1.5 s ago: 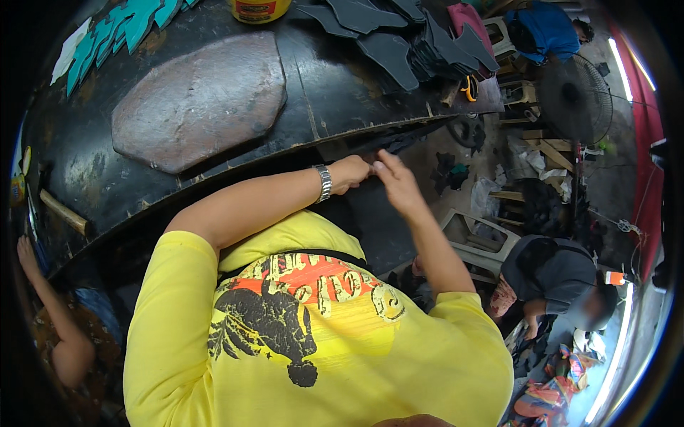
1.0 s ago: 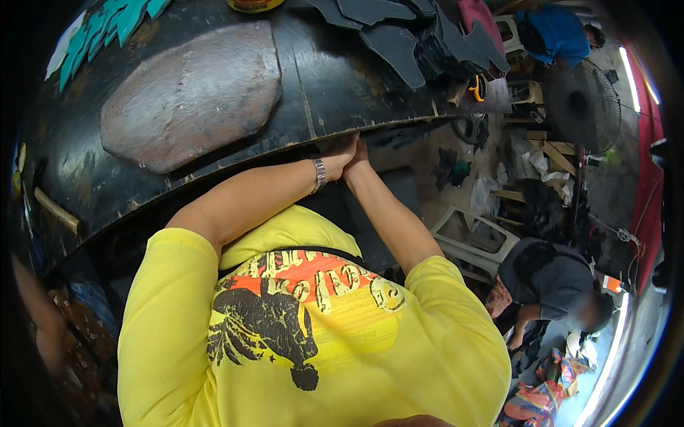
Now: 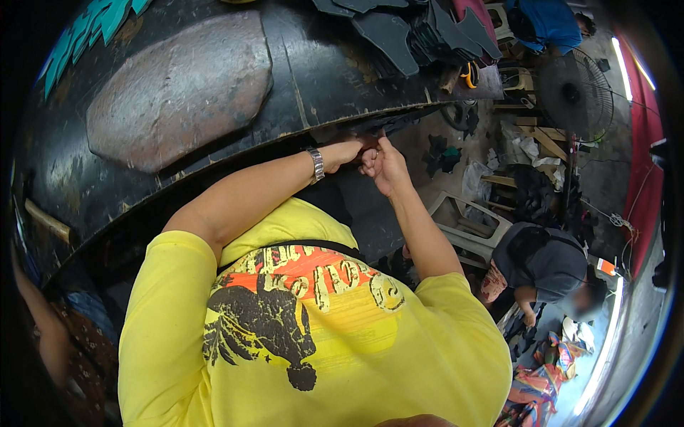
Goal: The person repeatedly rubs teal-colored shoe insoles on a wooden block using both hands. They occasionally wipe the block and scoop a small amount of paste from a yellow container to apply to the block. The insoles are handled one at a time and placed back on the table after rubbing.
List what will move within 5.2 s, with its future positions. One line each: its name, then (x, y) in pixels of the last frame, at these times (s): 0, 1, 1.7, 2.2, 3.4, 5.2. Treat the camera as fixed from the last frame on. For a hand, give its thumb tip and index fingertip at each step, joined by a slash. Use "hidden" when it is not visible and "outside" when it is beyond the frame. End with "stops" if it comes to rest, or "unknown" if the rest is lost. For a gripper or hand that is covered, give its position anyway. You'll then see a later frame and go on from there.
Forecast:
left hand: (377, 137)/(378, 154) (376, 129)/(364, 139) (362, 120)/(355, 127) (375, 148)/(378, 157) (377, 137)/(371, 144) (394, 165)/(402, 150)
right hand: (381, 132)/(365, 145) (376, 144)/(357, 143) (364, 131)/(342, 121) (388, 143)/(364, 150) (399, 142)/(377, 144) (414, 140)/(383, 129)

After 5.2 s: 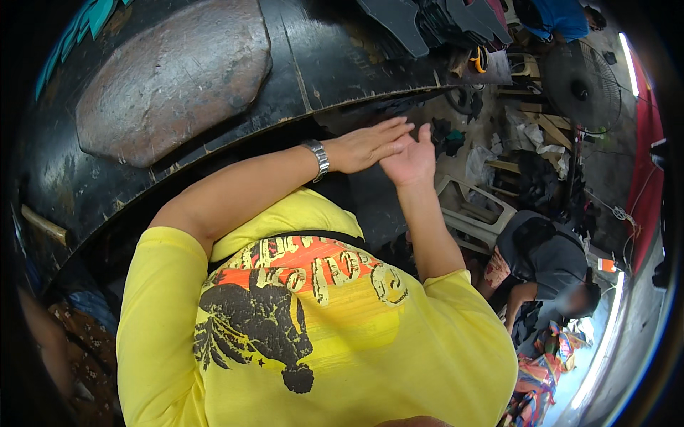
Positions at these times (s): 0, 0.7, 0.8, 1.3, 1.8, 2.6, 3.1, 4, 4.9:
blue-grey bag with black strap: hidden hidden hidden hidden (406, 107) (413, 102) (419, 108) (447, 176) (425, 180)
left hand: (400, 146)/(409, 130) (383, 132)/(371, 132) (383, 137)/(371, 138) (393, 164)/(405, 131) (377, 146)/(367, 150) (366, 144)/(370, 145) (374, 139)/(374, 142) (454, 209)/(454, 200) (370, 146)/(374, 180)
right hand: (420, 120)/(388, 109) (399, 127)/(383, 130) (398, 131)/(382, 133) (435, 121)/(395, 111) (444, 93)/(440, 88) (457, 76)/(452, 68) (494, 116)/(485, 114) (612, 222)/(595, 184) (422, 221)/(421, 203)

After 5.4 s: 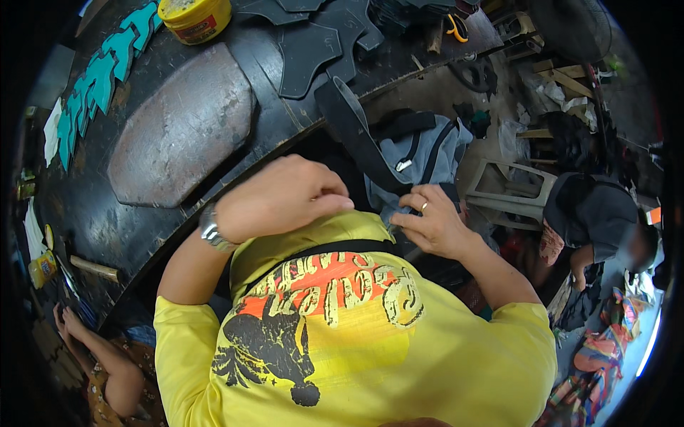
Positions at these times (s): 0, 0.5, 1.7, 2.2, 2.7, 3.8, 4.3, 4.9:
dark grey leather cutouts: (308, 53) (316, 46) (366, 32) hidden hidden (362, 45) (362, 45) hidden
left hand: (349, 198)/(340, 187) (313, 64)/(297, 25) (341, 30)/outside (382, 219)/(389, 198) (385, 219)/(382, 209) (377, 219)/(376, 213) (382, 211)/(377, 208) (382, 214)/(379, 209)
right hand: (407, 228)/(395, 218) (397, 228)/(387, 217) (395, 228)/(386, 214) (406, 222)/(403, 206) (405, 222)/(398, 212) (399, 210)/(395, 199) (396, 218)/(394, 201) (401, 212)/(402, 202)

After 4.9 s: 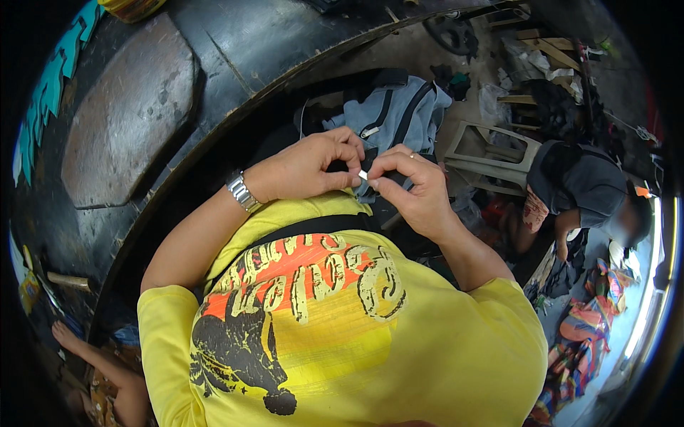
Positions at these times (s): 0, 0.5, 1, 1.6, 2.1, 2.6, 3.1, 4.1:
blue-grey bag with black strap: (393, 120) (392, 119) (394, 116) (391, 115) (382, 132) (391, 142) (379, 140) (383, 138)
left hand: (356, 184)/(352, 178) (357, 181)/(351, 173) (360, 171)/(348, 161) (359, 176)/(347, 160) (335, 163)/(343, 139) (341, 146)/(340, 129) (329, 148)/(355, 138) (331, 146)/(359, 91)
right hand: (377, 181)/(378, 170) (373, 183)/(375, 171) (382, 155)/(387, 153) (377, 157)/(384, 153) (421, 124)/(428, 120) (393, 195)/(405, 193) (385, 158)/(384, 141) (382, 159)/(370, 143)

